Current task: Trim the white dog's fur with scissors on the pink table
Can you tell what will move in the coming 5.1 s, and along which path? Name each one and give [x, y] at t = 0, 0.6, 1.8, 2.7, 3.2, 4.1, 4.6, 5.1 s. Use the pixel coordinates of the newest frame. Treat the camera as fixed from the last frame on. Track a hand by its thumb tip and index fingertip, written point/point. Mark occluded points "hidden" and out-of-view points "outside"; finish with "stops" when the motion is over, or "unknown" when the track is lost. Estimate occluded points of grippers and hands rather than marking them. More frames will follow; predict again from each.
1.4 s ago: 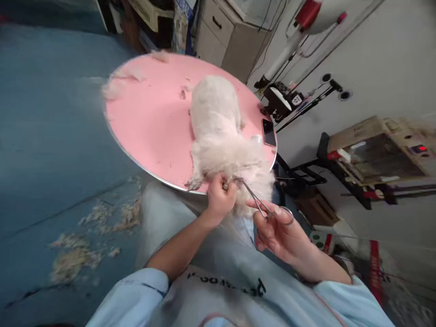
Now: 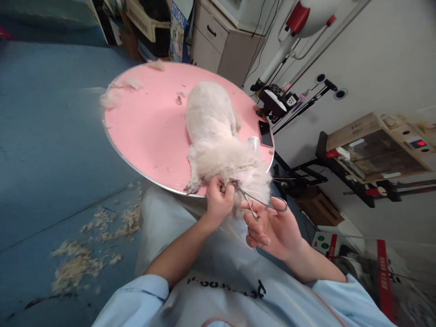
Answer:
silver scissor-style forceps: [248, 197] [250, 198] [261, 201] [263, 193] [263, 192] [292, 194] [233, 198] [225, 202]
left hand: [227, 184]/[225, 185] [228, 183]/[225, 181] [240, 187]/[241, 172] [241, 185]/[240, 172] [241, 185]/[240, 173] [231, 175]/[234, 179] [175, 183]/[170, 174] [211, 172]/[212, 180]
right hand: [267, 199]/[245, 206] [263, 207]/[243, 202] [273, 205]/[259, 211] [283, 198]/[260, 205] [284, 198]/[259, 202] [290, 218]/[281, 206] [227, 190]/[230, 173] [219, 195]/[224, 177]

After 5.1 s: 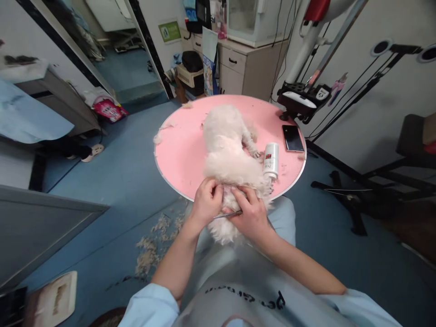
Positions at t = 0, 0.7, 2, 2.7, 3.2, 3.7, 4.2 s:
silver scissor-style forceps: [232, 214] [235, 217] [234, 221] [243, 227] [289, 254] [242, 212] [241, 212]
left hand: [217, 185]/[219, 192] [225, 186]/[228, 187] [225, 190]/[226, 194] [231, 198]/[225, 184] [235, 193]/[235, 185] [230, 192]/[229, 195] [231, 193]/[230, 194]
right hand: [225, 207]/[231, 189] [228, 209]/[233, 190] [228, 212]/[233, 194] [235, 222]/[238, 198] [306, 295]/[272, 250] [251, 208]/[243, 222] [248, 217]/[243, 226]

